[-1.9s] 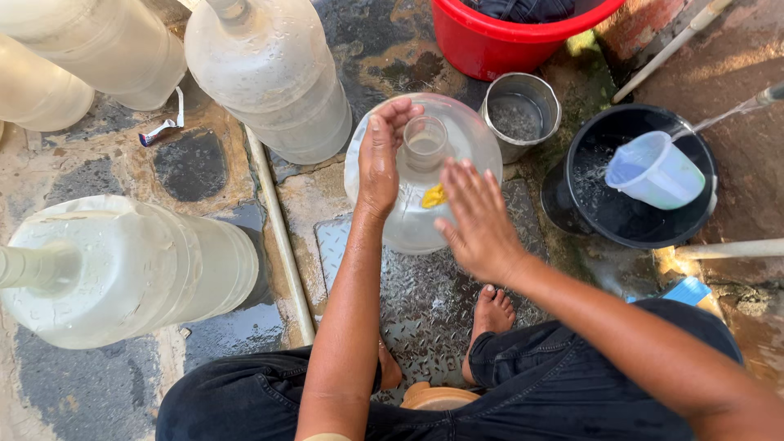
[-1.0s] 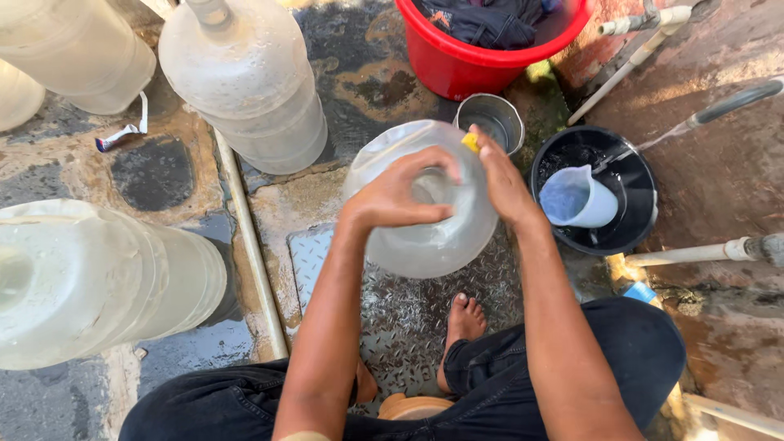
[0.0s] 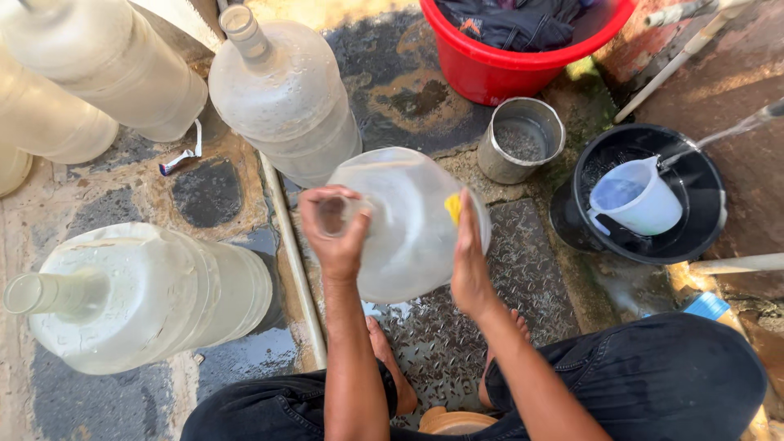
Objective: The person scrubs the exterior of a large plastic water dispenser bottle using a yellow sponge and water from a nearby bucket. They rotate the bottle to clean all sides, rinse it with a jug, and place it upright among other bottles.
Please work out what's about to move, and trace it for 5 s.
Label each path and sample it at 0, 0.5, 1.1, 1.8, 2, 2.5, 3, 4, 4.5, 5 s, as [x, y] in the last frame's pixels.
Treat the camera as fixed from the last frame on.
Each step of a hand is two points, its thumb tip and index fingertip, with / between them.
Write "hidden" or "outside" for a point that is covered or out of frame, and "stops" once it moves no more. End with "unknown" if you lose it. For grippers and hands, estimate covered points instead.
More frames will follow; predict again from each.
large clear plastic water bottle: [404, 224] [417, 222] [442, 211] [382, 248] [381, 258] [376, 237] [387, 190] outside [430, 63] [511, 77]
yellow sponge: [454, 207] [487, 204] [442, 268] [465, 208] [377, 210] [495, 214] [492, 214] [485, 214] hidden hidden
left hand: [366, 209]/[336, 193] [448, 204]/[420, 174] [476, 200]/[443, 171] [287, 250]/[257, 234] [277, 257]/[250, 235] [272, 231]/[241, 210] [250, 226]/[190, 195] [464, 208]/[450, 179] [457, 205]/[443, 178] [449, 210]/[434, 181]
right hand: [467, 238]/[466, 191] [491, 204]/[482, 191] [441, 306]/[454, 255] [463, 213]/[464, 199] [397, 236]/[388, 203] [490, 207]/[478, 226] [528, 194]/[499, 182] [494, 186]/[482, 194] [435, 190]/[419, 187] [436, 196]/[421, 190]

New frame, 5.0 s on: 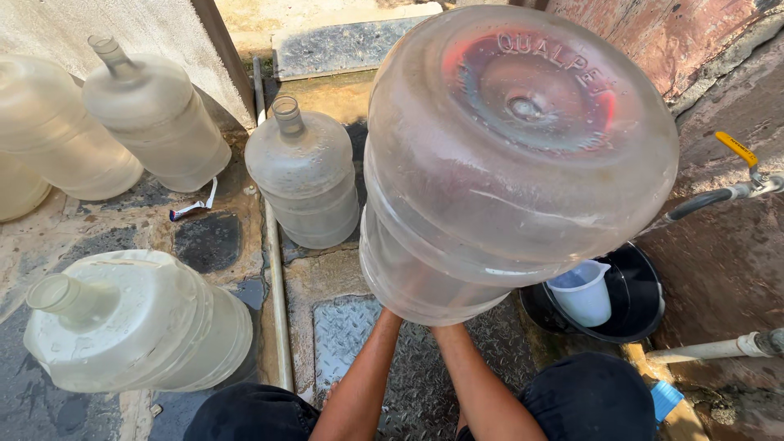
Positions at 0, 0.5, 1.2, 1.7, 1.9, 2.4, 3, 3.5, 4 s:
large clear plastic water bottle: [496, 172] [499, 167] [464, 239] [427, 241] [441, 248] [407, 304] [430, 283] [401, 230] [409, 161]
yellow sponge: hidden hidden hidden hidden hidden hidden [482, 316] [450, 273] [435, 297]
left hand: [439, 269]/[429, 245] [439, 272]/[427, 245] [337, 262]/[352, 252] [328, 248]/[353, 236] [350, 240]/[361, 222] [418, 274]/[402, 251] [333, 287]/[322, 286] [361, 293]/[354, 294] [408, 141]/[387, 142]
right hand: [429, 257]/[416, 252] [420, 261]/[410, 256] [509, 246]/[504, 239] [486, 244]/[486, 241] [488, 249]/[489, 246] [470, 309]/[461, 308] [487, 310]/[482, 308] [453, 274]/[446, 271] [440, 296]/[431, 297]

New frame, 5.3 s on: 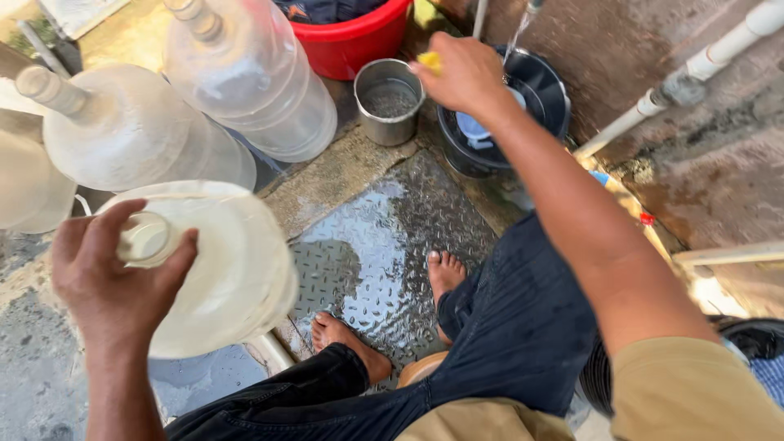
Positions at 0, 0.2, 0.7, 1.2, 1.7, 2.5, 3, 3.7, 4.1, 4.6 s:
dented clear plastic water bottle: [202, 267] [294, 214] [331, 177] [355, 156] [355, 153] [337, 172] [334, 173] [303, 229] [315, 230] [353, 222]
yellow sponge: [430, 62] [437, 56] [458, 38] [485, 14] [421, 98] [343, 202] hidden hidden [279, 177] [282, 230]
translucent plastic jug: [480, 125] [481, 107] [480, 109] [435, 48] outside [444, 102] stops
left hand: [185, 236]/[144, 214] [246, 195]/[208, 169] [333, 144]/[302, 111] [386, 104]/[362, 70] [407, 84]/[370, 56] [331, 114]/[297, 107] [340, 118]/[311, 106] [167, 245]/[134, 249] [173, 267]/[154, 270] [244, 256]/[224, 278]
right hand: [416, 69]/[440, 58] [483, 107]/[505, 74] [482, 111]/[481, 84] [469, 19]/outside [435, 7]/outside [348, 233]/[347, 191] [354, 180]/[362, 139] [297, 221]/[288, 188] [287, 229]/[280, 191] [286, 271]/[279, 231]

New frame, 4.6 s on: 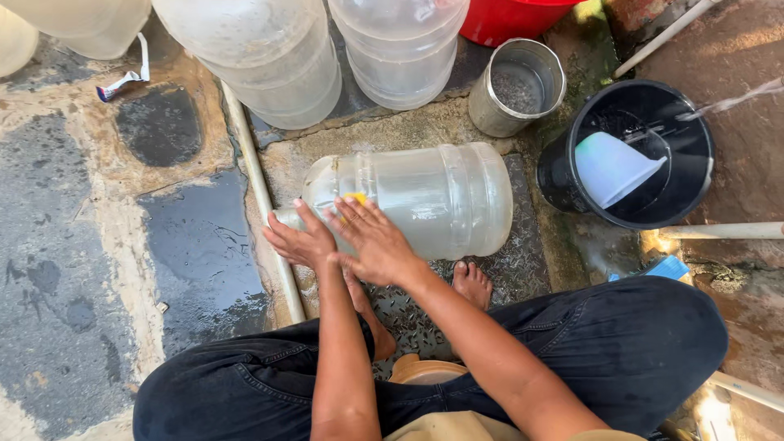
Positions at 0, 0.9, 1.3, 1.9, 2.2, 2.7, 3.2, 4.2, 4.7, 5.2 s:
dented clear plastic water bottle: [407, 203] [431, 204] [404, 209] [428, 173] [432, 163] [441, 192] [404, 187] [398, 185] [405, 185] [409, 172]
yellow sponge: [354, 200] hidden hidden [511, 159] [508, 157] [502, 153] [437, 164] [457, 149] [489, 177] [515, 200]
left hand: [299, 204]/[270, 217] [387, 247]/[373, 248] [382, 236]/[359, 221] [435, 229]/[412, 202] [438, 191]/[408, 132] [439, 254]/[426, 234] [404, 235]/[363, 211] [361, 170]/[336, 147] [376, 218]/[349, 201] [379, 200]/[354, 176]
right hand: [344, 244]/[350, 199] [452, 167]/[484, 148] [439, 172]/[464, 154] [491, 162]/[517, 146] [476, 161]/[505, 139] [459, 164]/[486, 138] [419, 186]/[439, 150] [439, 161]/[463, 137] [407, 161]/[428, 125] [516, 208]/[521, 197]

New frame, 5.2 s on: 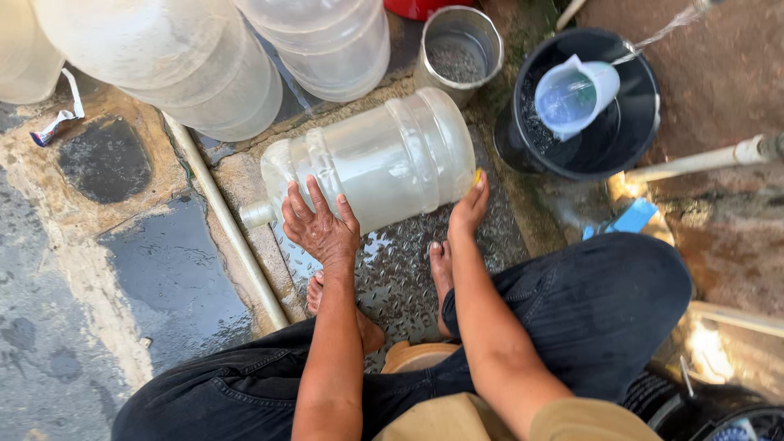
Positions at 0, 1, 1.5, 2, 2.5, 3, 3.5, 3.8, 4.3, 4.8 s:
dented clear plastic water bottle: [368, 165] [352, 168] [349, 173] [350, 170] [345, 161] [345, 163] [352, 178] [345, 181] [354, 180] [365, 164]
yellow sponge: [478, 178] [599, 109] [606, 128] [560, 177] [524, 205] [506, 182] [445, 140] [337, 156] [340, 164] [355, 149]
translucent plastic jug: [576, 97] [587, 96] [575, 112] [527, 137] [495, 176] [483, 213] stops
left hand: [341, 198]/[311, 179] [323, 206]/[289, 187] [321, 206]/[288, 188] [321, 202]/[287, 186] [318, 201]/[282, 187] [319, 205]/[285, 193] [305, 203]/[271, 200] [295, 228]/[264, 224] [342, 253]/[312, 254] [377, 220]/[365, 208]
right hand: [480, 185]/[484, 173] [580, 117]/[605, 104] [586, 113]/[588, 117] [533, 170]/[539, 167] [503, 203]/[513, 194] [500, 180]/[511, 181] [429, 165]/[446, 140] [336, 174]/[344, 137] [339, 195]/[350, 151] [352, 170]/[361, 140]

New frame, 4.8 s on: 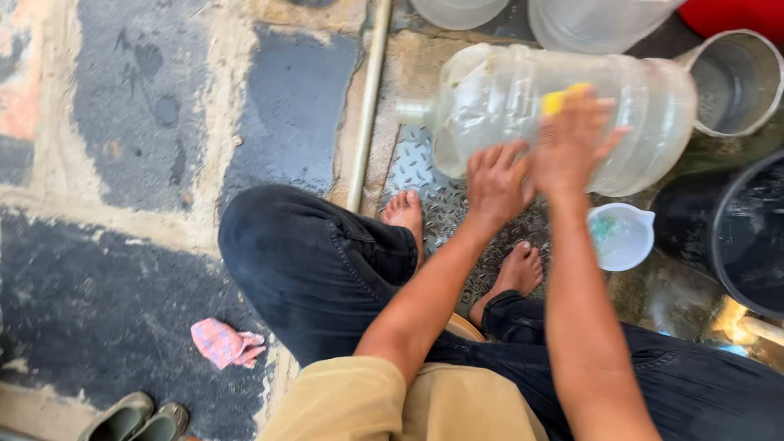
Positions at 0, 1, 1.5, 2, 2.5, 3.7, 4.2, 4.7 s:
dented clear plastic water bottle: [561, 120] [537, 131] [540, 130] [533, 125] [546, 134] [544, 117] [547, 135] [541, 136]
yellow sponge: [561, 100] [520, 108] [522, 122] [569, 112] [613, 121] [568, 110] [603, 110] [643, 107]
left hand: [528, 179]/[529, 160] [496, 152]/[484, 123] [476, 218]/[461, 193] [483, 150]/[466, 133] [462, 217]/[445, 192] [499, 174]/[492, 149] [482, 177]/[464, 145] [472, 178]/[455, 150]
right hand: [548, 118]/[570, 96] [494, 143]/[516, 106] [464, 165]/[503, 119] [509, 146]/[549, 110] [566, 127]/[628, 108] [516, 136]/[539, 101] [543, 126]/[578, 99] [603, 112]/[650, 93]

